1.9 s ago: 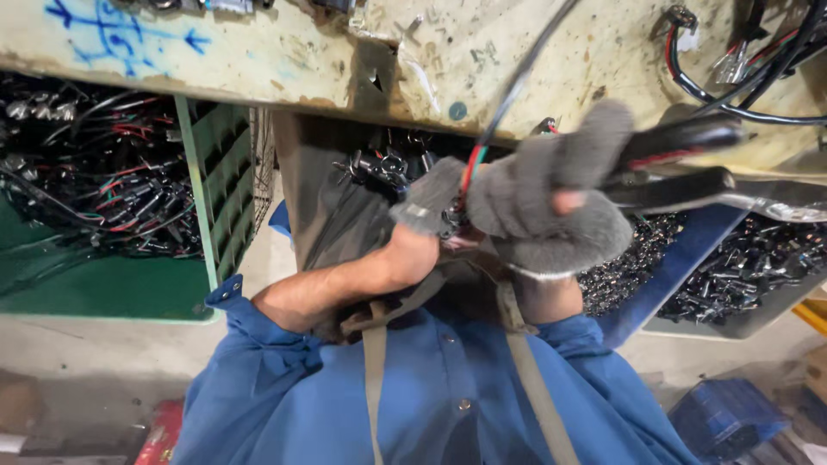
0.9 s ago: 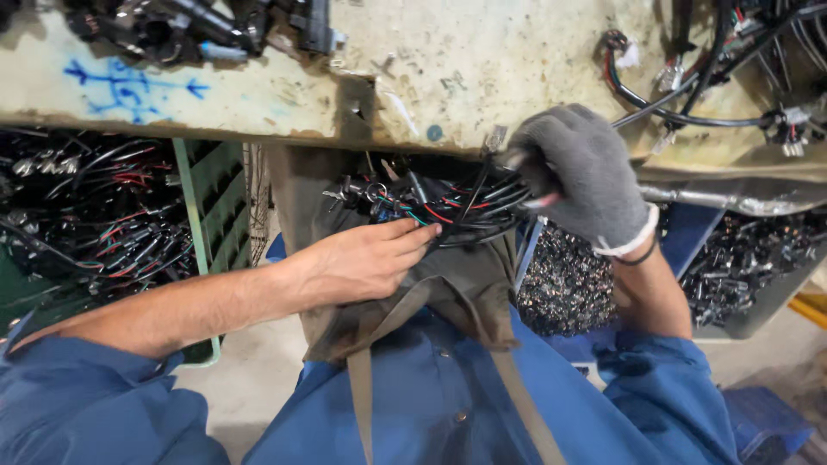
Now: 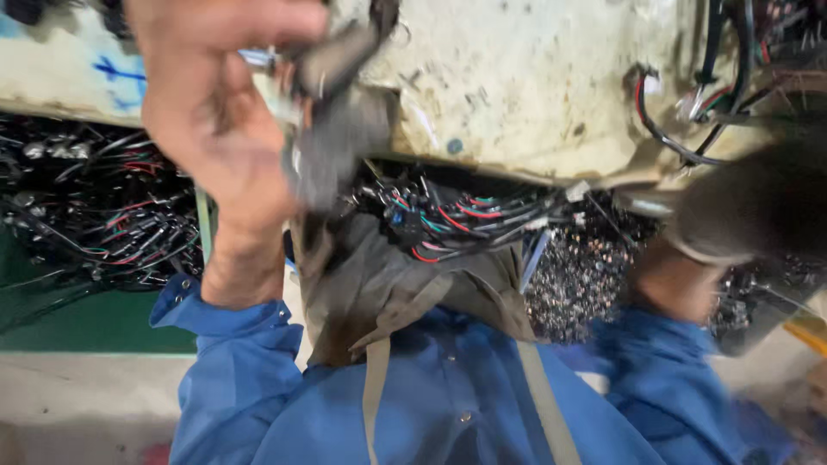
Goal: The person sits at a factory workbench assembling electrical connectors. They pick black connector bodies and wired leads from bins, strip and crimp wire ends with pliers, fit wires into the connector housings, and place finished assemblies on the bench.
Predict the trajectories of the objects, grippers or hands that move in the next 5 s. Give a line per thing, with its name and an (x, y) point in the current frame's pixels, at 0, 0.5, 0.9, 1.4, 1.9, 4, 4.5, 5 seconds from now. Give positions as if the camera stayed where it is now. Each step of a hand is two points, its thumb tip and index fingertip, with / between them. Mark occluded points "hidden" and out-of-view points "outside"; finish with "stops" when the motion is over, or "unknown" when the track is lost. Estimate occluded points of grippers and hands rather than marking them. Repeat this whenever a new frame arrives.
black and red handled pliers: (558, 213) (601, 285) (528, 256) (666, 244) (624, 197) (509, 125) (510, 179) (515, 202)
black connector body: (339, 62) (459, 212) (467, 244) (458, 262) (459, 248) (420, 243) (420, 243) hidden
black sleeved wire lead: hidden (618, 153) (599, 187) (542, 203) (588, 166) (495, 243) stops
black connector body: hidden hidden hidden hidden hidden outside (480, 133) (429, 232)
black sleeved wire lead: hidden hidden hidden hidden hidden (688, 47) (674, 52) (674, 87)
left hand: (319, 77)/(243, 2) (459, 216)/(465, 221) (477, 263)/(461, 223) (481, 251)/(505, 236) (458, 231)/(486, 225) outside (434, 134)/(457, 86) (423, 241)/(438, 231)
right hand: (664, 126)/(682, 94) (603, 266)/(623, 252) (495, 243)/(508, 239) (603, 268)/(593, 264) (563, 218)/(566, 200) (519, 102)/(515, 74) (533, 174)/(534, 144) (527, 216)/(530, 176)

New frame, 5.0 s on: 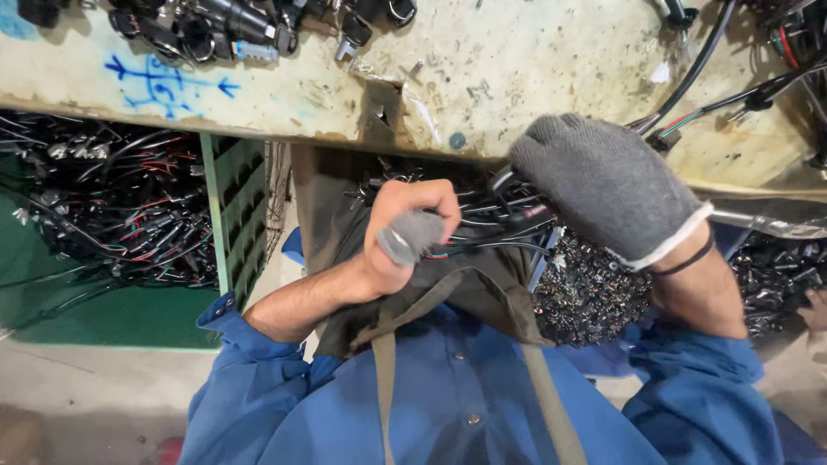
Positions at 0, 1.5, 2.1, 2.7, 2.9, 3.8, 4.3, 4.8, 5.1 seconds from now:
black and red handled pliers: (519, 196) (748, 189) (594, 159) (486, 11) outside (614, 266) (503, 279) (638, 205) (690, 169)
black connector body: (426, 226) (475, 221) (462, 231) (434, 262) (413, 250) hidden hidden hidden hidden
black sleeved wire lead: (691, 71) (576, 86) (540, 79) (538, 229) (526, 222) hidden hidden hidden hidden
black connector body: hidden hidden hidden hidden outside (446, 219) (460, 243) (458, 262) (462, 240)
black sleeved wire lead: outside outside outside outside (546, 11) (559, 144) (611, 148) (518, 109) (503, 131)
left hand: (420, 234)/(439, 227) (446, 197)/(480, 239) (478, 195)/(500, 211) (430, 277)/(471, 246) (358, 56)/outside (462, 220)/(447, 212) (488, 249)/(466, 213) (482, 233)/(493, 241) (448, 259)/(467, 241)
right hand: (532, 211)/(536, 169) (693, 208)/(694, 209) (533, 194)/(529, 191) (500, 40)/outside outside (536, 238)/(541, 228) (501, 260)/(495, 225) (542, 231)/(540, 211) (698, 110)/(748, 95)

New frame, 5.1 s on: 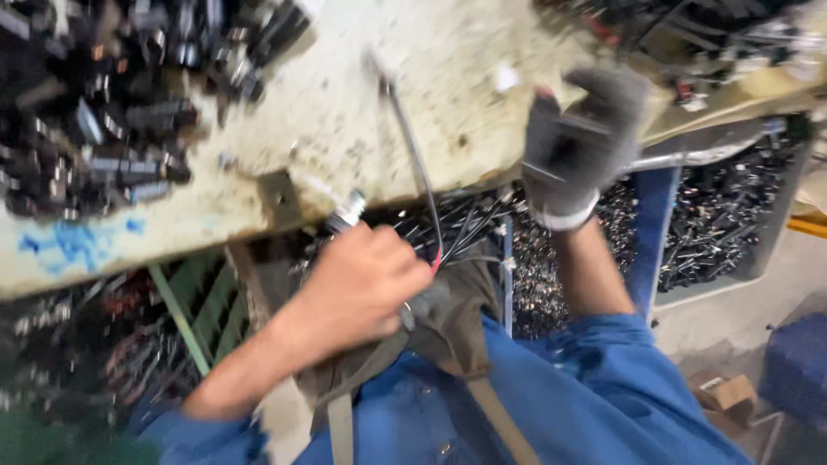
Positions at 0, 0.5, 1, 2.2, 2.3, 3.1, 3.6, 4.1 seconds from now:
black and red handled pliers: (569, 145) (613, 95) (665, 37) outside outside (487, 114) (469, 111) (418, 311)
black connector body: (407, 274) (372, 295) (372, 295) (372, 295) (372, 295) hidden hidden hidden
black sleeved wire lead: (416, 161) (487, 221) (487, 221) (487, 221) (487, 221) hidden hidden hidden
black connector body: hidden hidden (232, 38) (325, 264) (342, 261) (355, 269) (340, 255) (369, 279)
left hand: (399, 297)/(409, 274) (296, 64)/outside (252, 104)/(258, 54) (328, 249)/(341, 259) (348, 264)/(351, 259) (374, 272)/(359, 256) (366, 258)/(353, 236) (389, 279)/(378, 239)

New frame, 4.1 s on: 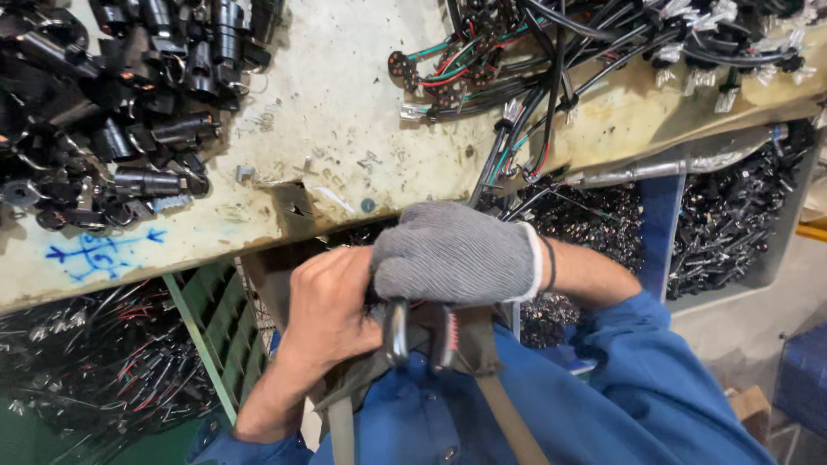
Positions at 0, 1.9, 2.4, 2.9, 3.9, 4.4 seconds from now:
black and red handled pliers: (420, 329) hidden (431, 118) (467, 195) (532, 254) (620, 215)
black connector body: (372, 297) (479, 305) (365, 304) stops
black sleeved wire lead: (488, 174) (528, 230) (463, 270) stops
black connector body: hidden hidden hidden hidden (164, 147) (180, 241)
black sleeved wire lead: hidden hidden hidden (540, 79) (435, 147) hidden
left hand: (392, 297)/(382, 258) (434, 345)/(451, 320) (242, 122)/(229, 49) unknown

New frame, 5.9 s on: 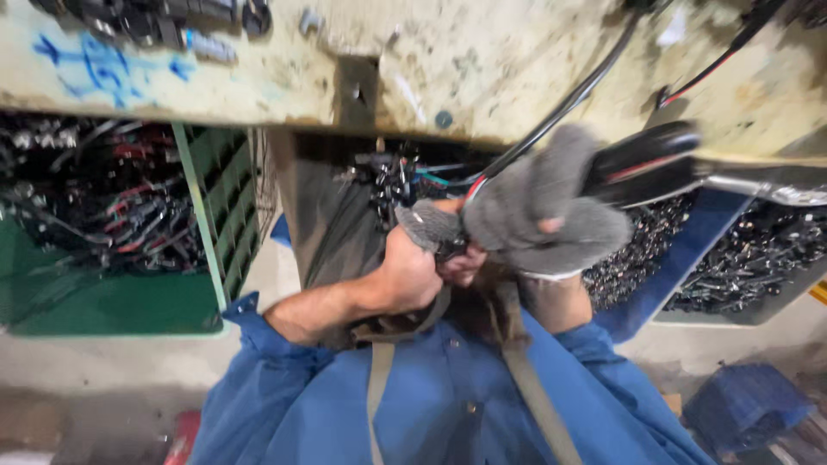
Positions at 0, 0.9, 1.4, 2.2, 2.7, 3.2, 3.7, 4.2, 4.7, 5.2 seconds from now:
black and red handled pliers: (627, 171) (567, 47) (663, 49) (640, 300) (489, 283) (748, 212) (672, 171) (626, 96) (520, 140) (546, 244)
black connector body: (452, 245) (433, 246) (418, 246) hidden hidden hidden hidden hidden hidden hidden
black sleeved wire lead: (569, 103) (556, 209) (556, 209) hidden hidden hidden hidden hidden hidden hidden
black connector body: hidden hidden hidden (425, 194) (451, 215) (444, 224) (481, 230) (433, 250) (433, 250) hidden
black sleeved wire lead: hidden hidden hidden (528, 86) (563, 79) (542, 87) (521, 75) (541, 225) (541, 225) hidden
black connector body: hidden hidden hidden hidden hidden hidden hidden hidden (347, 40) (466, 229)
black sleeved wire lead: hidden hidden hidden hidden hidden hidden hidden hidden (681, 39) (473, 98)
left hand: (455, 213)/(484, 236) (407, 230)/(485, 192) unknown
right hand: (599, 225)/(558, 219) (601, 13)/outside (621, 94)/(609, 38) (607, 247)/(620, 236) (489, 253)/(481, 225) (688, 220)/(679, 204) (634, 181)/(625, 181) (645, 53)/(650, 40) (543, 119)/(536, 92) (510, 252)/(512, 206)

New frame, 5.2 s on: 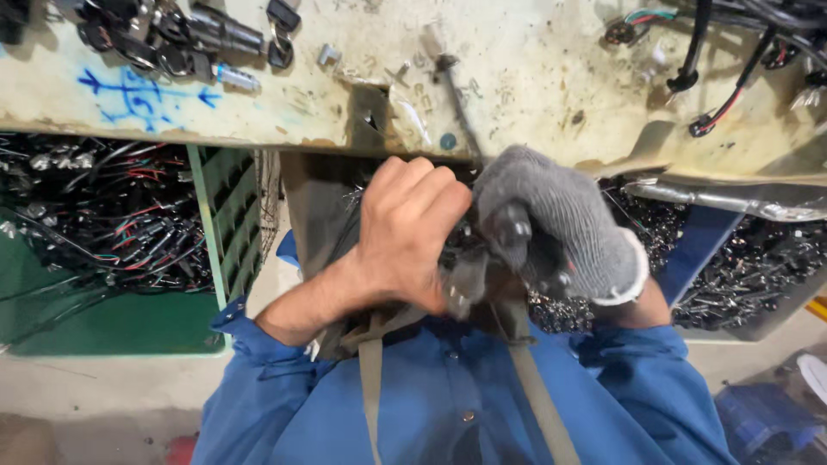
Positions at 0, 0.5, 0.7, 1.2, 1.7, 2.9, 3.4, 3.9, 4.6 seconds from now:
black and red handled pliers: (532, 252) (725, 247) (622, 176) (698, 181) (799, 190) (526, 230) (735, 272) (741, 230) (557, 142)
black connector body: (459, 239) (460, 251) (461, 246) (428, 263) (428, 263) hidden hidden hidden hidden
black sleeved wire lead: (463, 123) (569, 104) (523, 104) (523, 237) (523, 237) hidden hidden hidden hidden
black connector body: hidden hidden hidden hidden hidden (458, 246) (445, 249) (436, 219) (466, 229)
black sleeved wire lead: hidden hidden hidden hidden hidden (582, 145) (553, 117) (539, 105) (531, 232)
left hand: (471, 261)/(452, 215) (457, 244)/(484, 240) (486, 233)/(504, 224) (421, 215)/(472, 183) unknown
right hand: (500, 260)/(500, 218) (664, 270)/(653, 251) (581, 224)/(571, 220) (689, 100)/(690, 118) (696, 63)/(714, 66) (498, 225)/(504, 211) (641, 269)/(652, 252) (693, 200)/(683, 184) (575, 136)/(573, 115)

